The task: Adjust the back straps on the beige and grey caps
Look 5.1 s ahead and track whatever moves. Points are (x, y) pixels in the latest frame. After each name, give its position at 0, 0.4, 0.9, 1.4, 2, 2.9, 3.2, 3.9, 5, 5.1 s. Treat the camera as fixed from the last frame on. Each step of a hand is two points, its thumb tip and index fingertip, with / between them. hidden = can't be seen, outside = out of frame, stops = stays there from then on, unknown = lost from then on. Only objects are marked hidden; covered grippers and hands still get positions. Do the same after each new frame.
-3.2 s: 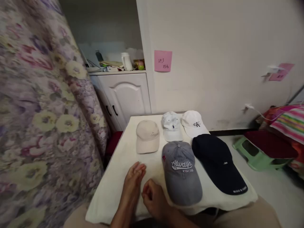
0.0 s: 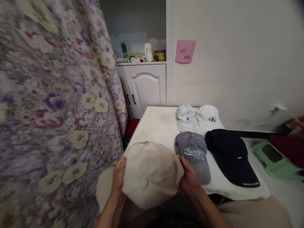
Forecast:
beige baseball cap: (152, 174) (160, 177) (171, 205) (179, 210) (186, 216) (189, 213) (187, 208) (182, 205) (177, 201) (178, 202)
left hand: (127, 155)/(131, 159) (131, 161)/(138, 156) (150, 188)/(150, 193) (163, 189)/(159, 198) (173, 190)/(170, 197) (178, 188)/(175, 199) (174, 179)/(171, 190) (169, 172)/(166, 182) (167, 172)/(164, 184) (171, 177)/(170, 186)
right hand: (181, 157)/(174, 159) (191, 160)/(187, 158) (196, 182)/(193, 181) (215, 181)/(198, 167) (179, 196)/(176, 189) (183, 192)/(185, 188) (179, 185)/(176, 183) (179, 175)/(173, 175) (181, 170)/(179, 171) (181, 173)/(180, 174)

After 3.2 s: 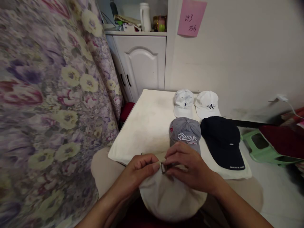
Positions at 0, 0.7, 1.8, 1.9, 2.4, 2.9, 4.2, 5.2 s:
beige baseball cap: (171, 193) (167, 189) (163, 185) (164, 186) (167, 189) (167, 194) (167, 193) (156, 173)
left hand: (162, 164)/(159, 174) (158, 157)/(154, 166) (156, 157)/(152, 167) (159, 162)/(157, 169) (157, 172)/(156, 177) (160, 172)/(159, 177) (157, 173)/(159, 177) (117, 150)/(133, 141)
right hand: (167, 169)/(164, 167) (167, 160)/(161, 160) (170, 155)/(168, 156) (170, 158)/(169, 160) (166, 172)/(165, 165) (164, 177)/(163, 169) (184, 148)/(183, 150) (187, 153)/(179, 143)

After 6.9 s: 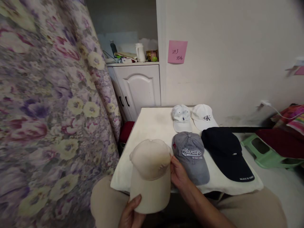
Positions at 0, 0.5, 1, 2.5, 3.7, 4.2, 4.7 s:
beige baseball cap: (151, 172) (145, 116) (152, 116) (155, 122) stops
grey "Always" baseball cap: (190, 156) (190, 156) (190, 156) (190, 156) (194, 152) (199, 157) (210, 154)
left hand: (142, 196)/(141, 180) (137, 127)/(135, 120) (142, 121)/(144, 121) (143, 131)/(143, 131) (177, 150)/(177, 149) (181, 143)/(182, 141) (175, 149)/(178, 146)
right hand: (168, 156)/(167, 154) (158, 169)/(158, 171) unknown

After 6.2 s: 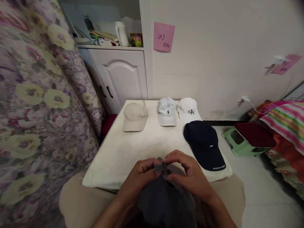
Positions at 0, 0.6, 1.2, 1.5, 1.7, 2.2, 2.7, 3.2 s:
left hand: (164, 171)/(163, 175) (158, 168)/(156, 169) (158, 170)/(157, 178) (160, 173)/(159, 178) (161, 172)/(159, 175) (162, 173)/(159, 175) (163, 176)/(160, 174) (160, 170)/(158, 173)
right hand: (167, 176)/(165, 164) (163, 176)/(163, 167) (160, 180)/(160, 170) (160, 180)/(159, 171) (160, 179)/(159, 170) (163, 179)/(164, 172) (163, 176)/(168, 176) (162, 172)/(163, 168)

